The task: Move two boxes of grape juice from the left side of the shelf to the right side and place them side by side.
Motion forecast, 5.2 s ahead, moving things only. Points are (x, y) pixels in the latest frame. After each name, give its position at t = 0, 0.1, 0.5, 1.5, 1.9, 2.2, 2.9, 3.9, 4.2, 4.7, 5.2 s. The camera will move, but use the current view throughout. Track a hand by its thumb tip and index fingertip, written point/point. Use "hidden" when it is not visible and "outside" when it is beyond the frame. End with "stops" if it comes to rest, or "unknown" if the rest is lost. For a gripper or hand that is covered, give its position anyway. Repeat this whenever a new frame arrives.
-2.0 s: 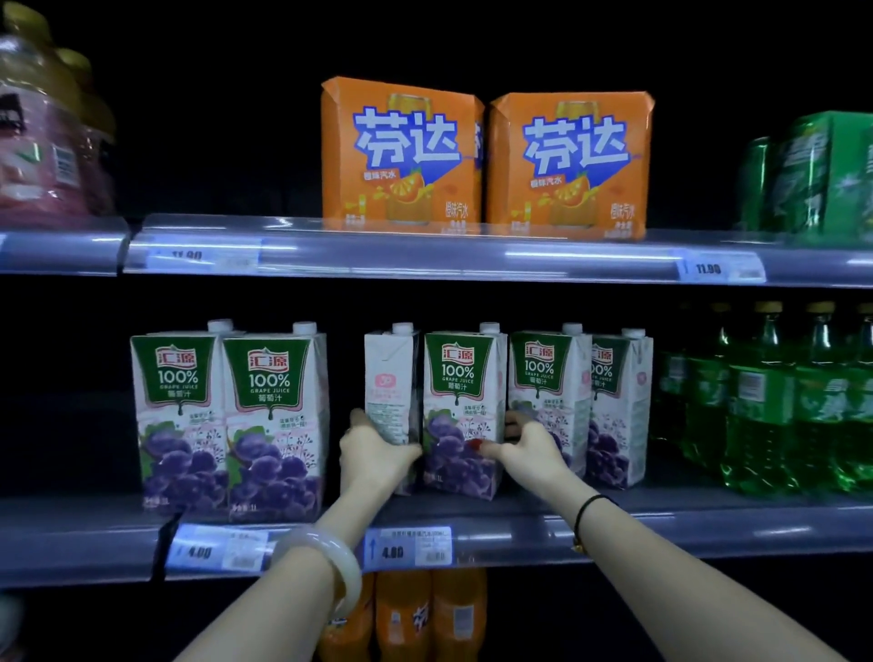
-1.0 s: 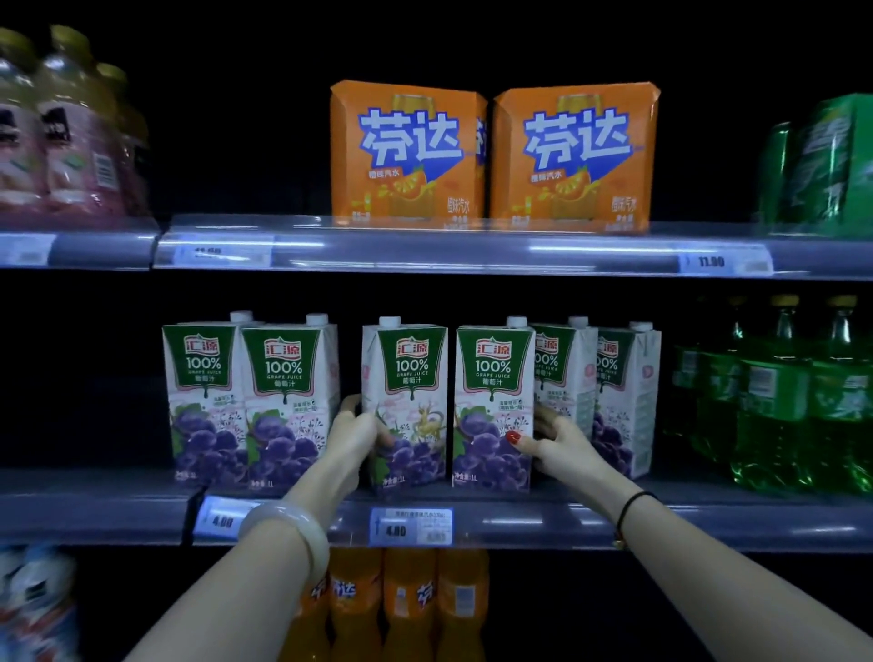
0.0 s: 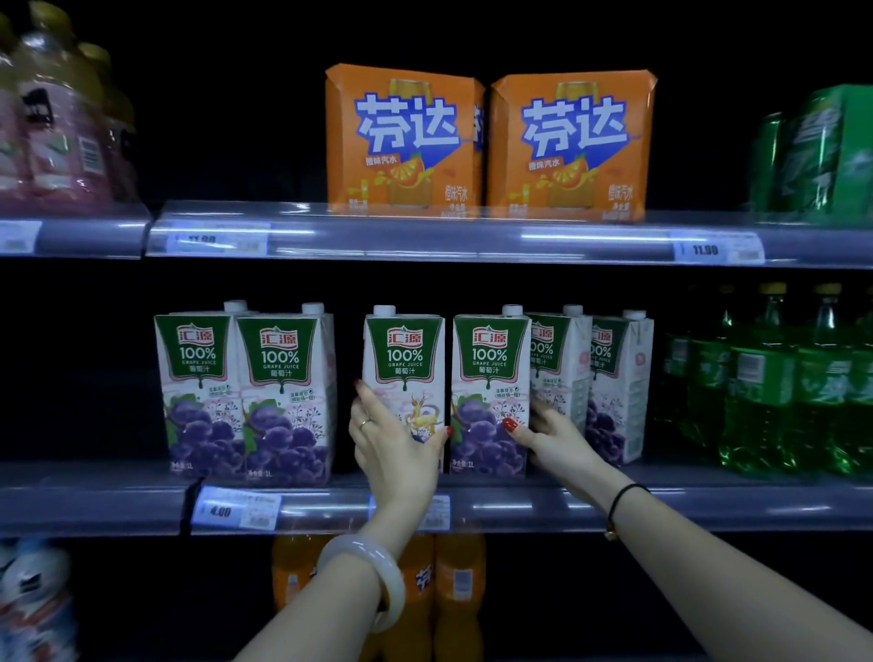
grape juice carton with deer picture: (404, 394) (403, 394) (383, 397) (370, 399) stops
grape juice carton: (490, 396) (489, 396) (464, 397) (450, 399) stops
grape juice carton: (559, 386) (559, 386) (559, 386) (559, 386) (559, 386) (551, 388) (555, 398) (534, 398) stops
grape juice carton: (618, 390) (618, 390) (618, 390) (618, 390) (630, 388) (633, 388) (649, 397) (628, 398) (621, 397) (621, 400) (611, 401)
left hand: (446, 425)/(356, 377) (446, 425)/(355, 377) (424, 428)/(335, 383) (560, 428)/(509, 366) (585, 404)/(512, 362) (578, 403)/(503, 374) (601, 408)/(522, 413) (580, 415)/(500, 416) (578, 415)/(500, 418) (590, 426)/(519, 390) (600, 433)/(536, 374)
right hand: (507, 430)/(514, 396) (506, 430)/(513, 397) (479, 428)/(494, 397) (573, 424)/(585, 415) (621, 409)/(642, 384) (614, 416)/(633, 386) (652, 429)/(654, 395) (630, 429)/(626, 395) (624, 429)/(621, 395) (628, 434)/(621, 394) (627, 438)/(616, 395)

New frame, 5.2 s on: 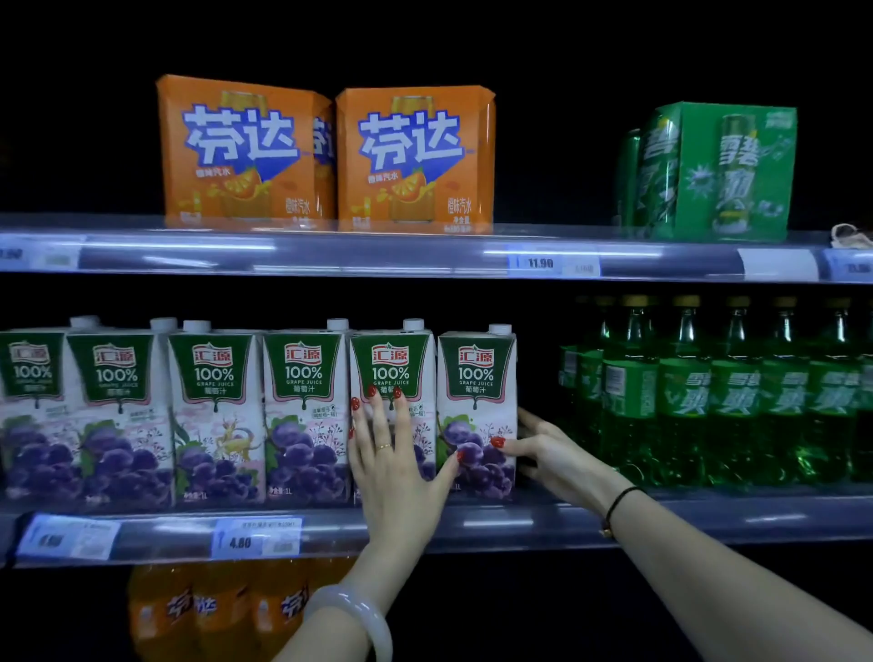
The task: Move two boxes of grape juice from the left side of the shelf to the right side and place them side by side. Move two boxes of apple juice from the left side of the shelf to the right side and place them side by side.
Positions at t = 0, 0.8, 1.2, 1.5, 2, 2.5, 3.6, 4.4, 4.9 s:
left hand: (459, 448)/(389, 389) (528, 481)/(512, 446) (867, 544)/(811, 507) outside outside outside outside outside outside
right hand: (496, 453)/(498, 408) (616, 477)/(613, 457) outside outside outside outside outside outside outside

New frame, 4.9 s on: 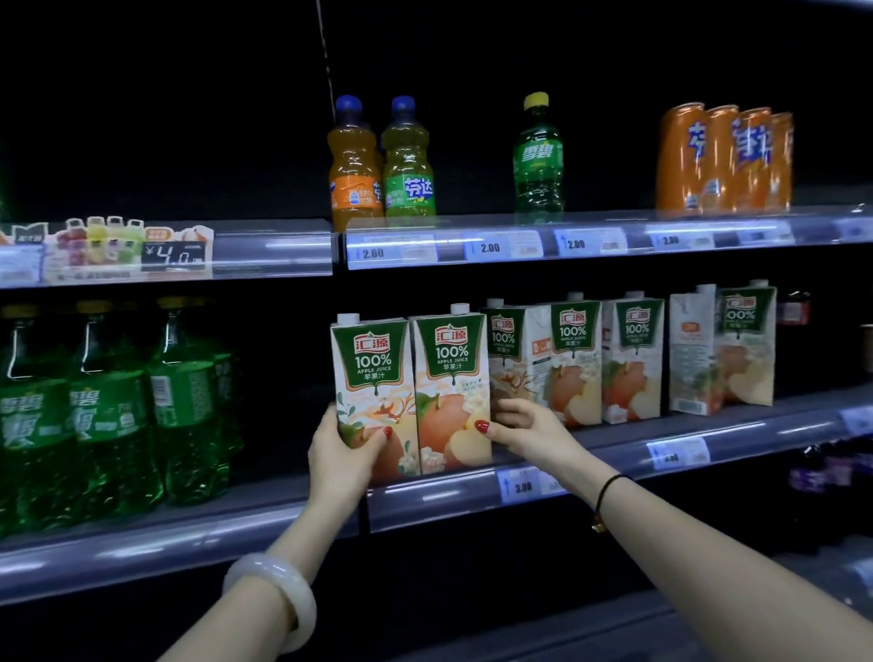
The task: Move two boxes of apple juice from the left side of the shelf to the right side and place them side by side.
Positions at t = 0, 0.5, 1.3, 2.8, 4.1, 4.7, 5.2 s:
apple juice carton: (574, 364) (574, 364) (565, 366) (561, 366) (592, 376) stops
left hand: (382, 432)/(360, 406) (545, 429)/(492, 397) (578, 419)/(529, 397) (562, 395)/(503, 383) (572, 391)/(512, 405) (552, 400)/(492, 400) (539, 404)/(498, 405)
right hand: (479, 427)/(494, 402) (594, 421)/(590, 397) (588, 399)/(592, 374) (575, 384)/(579, 374) (603, 389)/(603, 391) (597, 390)/(601, 398) (606, 404)/(597, 386)

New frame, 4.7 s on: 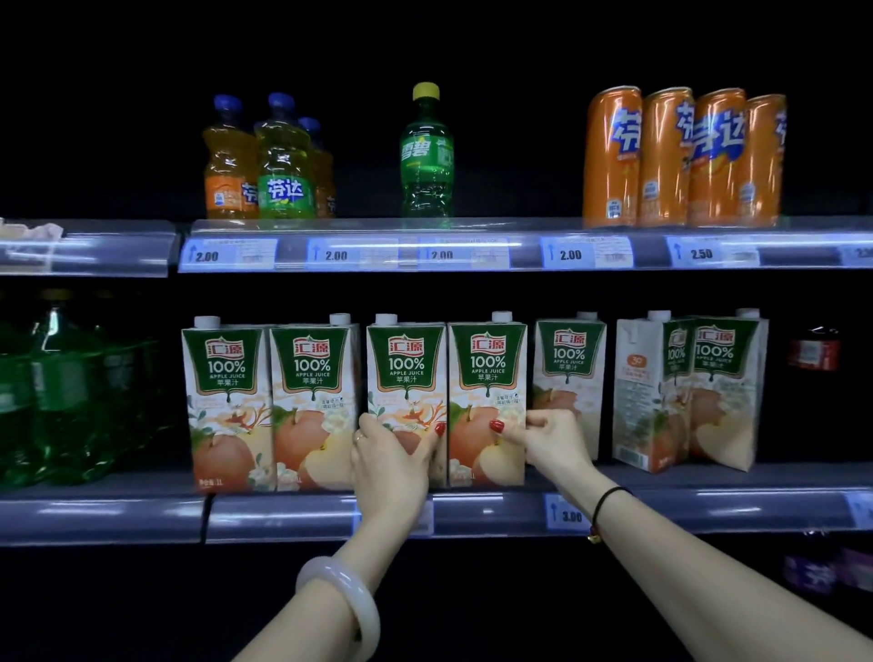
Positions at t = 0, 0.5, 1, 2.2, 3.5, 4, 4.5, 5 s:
pale apple juice carton: (569, 389) (569, 389) (569, 389) (561, 388) (579, 402) (581, 404) (582, 404) (560, 405)
apple juice carton with antler picture: (652, 393) (652, 393) (652, 393) (653, 394) (670, 400) (670, 400) (667, 401) (639, 402)
left hand: (430, 428)/(369, 420) (411, 432)/(369, 426) (474, 433)/(410, 397) (607, 416)/(532, 394) (624, 434)/(554, 418) (628, 435)/(554, 421) (629, 427)/(539, 405) (612, 428)/(514, 405)
right hand: (489, 423)/(501, 433) (497, 441)/(504, 418) (581, 447)/(586, 424) (649, 423)/(683, 419) (652, 432)/(691, 426) (652, 441)/(694, 444) (668, 415)/(670, 421) (654, 414)/(639, 417)

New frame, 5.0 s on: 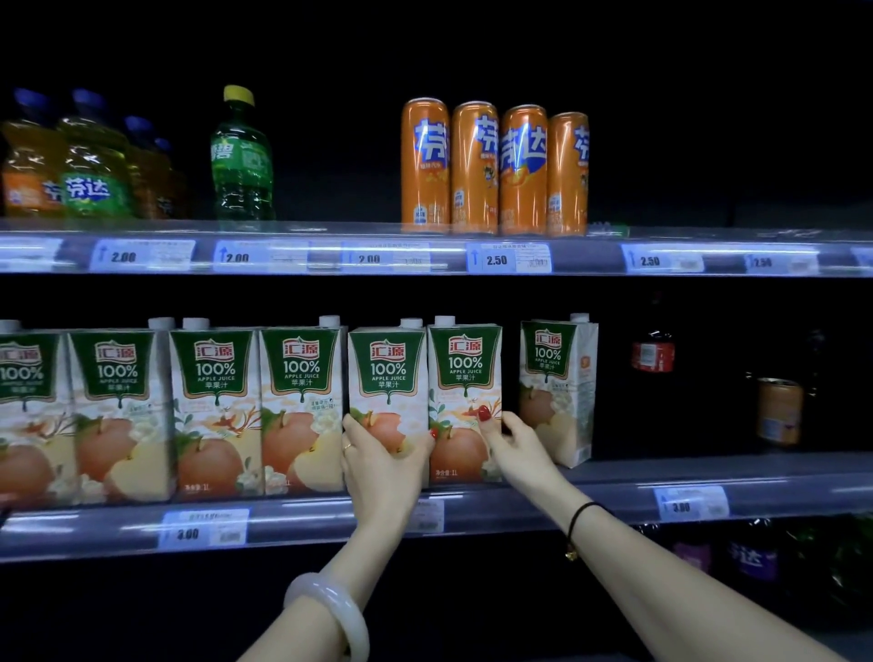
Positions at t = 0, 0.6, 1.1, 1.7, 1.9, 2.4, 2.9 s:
apple juice carton: (558, 392) (558, 392) (558, 392) (559, 392) (560, 393) (561, 400) (542, 402)
left hand: (432, 430)/(345, 409) (409, 433)/(340, 422) (556, 461)/(528, 440) (526, 438)/(506, 436) (521, 434)/(500, 438) (509, 469)/(492, 454) (520, 475)/(493, 454)
right hand: (478, 415)/(475, 419) (492, 430)/(495, 419) (592, 451)/(600, 445) (551, 416)/(574, 407) (555, 420)/(574, 405) (568, 430)/(577, 402) (552, 426)/(559, 417)

